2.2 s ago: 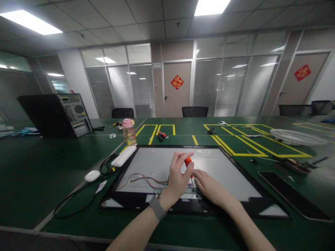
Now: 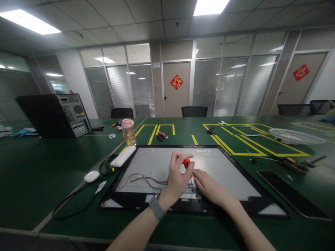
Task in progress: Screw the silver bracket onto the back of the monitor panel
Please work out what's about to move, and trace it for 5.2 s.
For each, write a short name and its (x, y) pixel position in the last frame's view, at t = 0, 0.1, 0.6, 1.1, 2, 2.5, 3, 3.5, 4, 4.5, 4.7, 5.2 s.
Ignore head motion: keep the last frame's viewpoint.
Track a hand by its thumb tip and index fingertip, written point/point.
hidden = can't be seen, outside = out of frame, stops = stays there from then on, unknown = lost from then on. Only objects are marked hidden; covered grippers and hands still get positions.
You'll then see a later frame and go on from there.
orange and black screwdriver: (190, 171) (189, 171) (190, 171) (190, 171) (190, 171) (190, 168) (173, 166) (175, 167) (173, 169) stops
left hand: (190, 162)/(193, 157) (186, 161)/(192, 155) (185, 161)/(192, 155) (190, 162)/(193, 157) (192, 162)/(194, 156) (192, 162)/(190, 149) (177, 157)/(172, 150) (179, 160)/(175, 151) (175, 155)/(173, 156) (175, 155)/(178, 154) stops

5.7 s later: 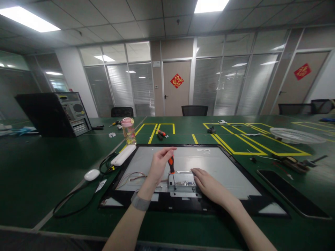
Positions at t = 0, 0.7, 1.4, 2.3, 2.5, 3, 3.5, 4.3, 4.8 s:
left hand: (173, 150)/(175, 149) (173, 149)/(179, 144) (179, 157)/(180, 147) (174, 151)/(178, 148) (177, 154)/(179, 150) (178, 155)/(178, 150) (172, 151)/(177, 150) (176, 154)/(179, 151) (174, 153)/(179, 152)

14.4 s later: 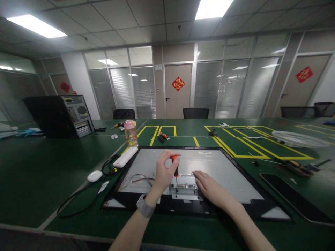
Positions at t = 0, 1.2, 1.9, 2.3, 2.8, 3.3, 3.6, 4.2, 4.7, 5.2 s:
orange and black screwdriver: (176, 172) (177, 171) (177, 172) (178, 172) (178, 172) (179, 172) (180, 172) (179, 172) (180, 172) (184, 170)
left hand: (177, 158)/(181, 157) (176, 157)/(183, 155) (179, 158)/(183, 155) (179, 158)/(183, 155) (181, 158)/(184, 155) (182, 160)/(185, 156) (181, 159)/(186, 154) (184, 162)/(186, 156) (184, 161)/(185, 154) (182, 159)/(180, 152)

